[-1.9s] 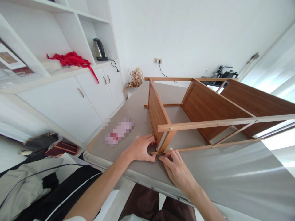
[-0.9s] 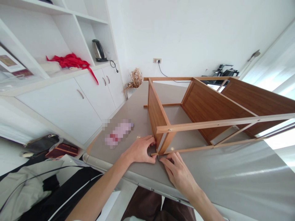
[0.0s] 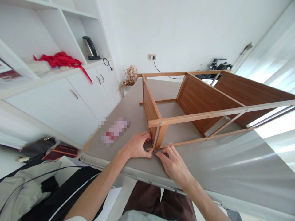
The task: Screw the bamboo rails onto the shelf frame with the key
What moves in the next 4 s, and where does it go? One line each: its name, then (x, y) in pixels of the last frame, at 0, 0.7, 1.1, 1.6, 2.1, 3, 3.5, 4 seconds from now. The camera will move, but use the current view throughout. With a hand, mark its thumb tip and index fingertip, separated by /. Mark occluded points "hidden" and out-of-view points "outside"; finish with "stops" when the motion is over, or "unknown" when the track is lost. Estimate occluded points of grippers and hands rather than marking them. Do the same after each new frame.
left hand: (150, 152)/(150, 143) (150, 152)/(150, 143) (150, 152)/(150, 143) (150, 152)/(149, 143) (150, 152)/(149, 143) (152, 152)/(149, 144) (153, 149)/(149, 143) (154, 147)/(150, 142)
right hand: (162, 156)/(156, 155) (160, 158)/(155, 155) (161, 156)/(156, 154) (161, 156)/(157, 155) (161, 156)/(157, 156) (160, 155)/(154, 155) (162, 157)/(157, 157) (202, 160)/(194, 154)

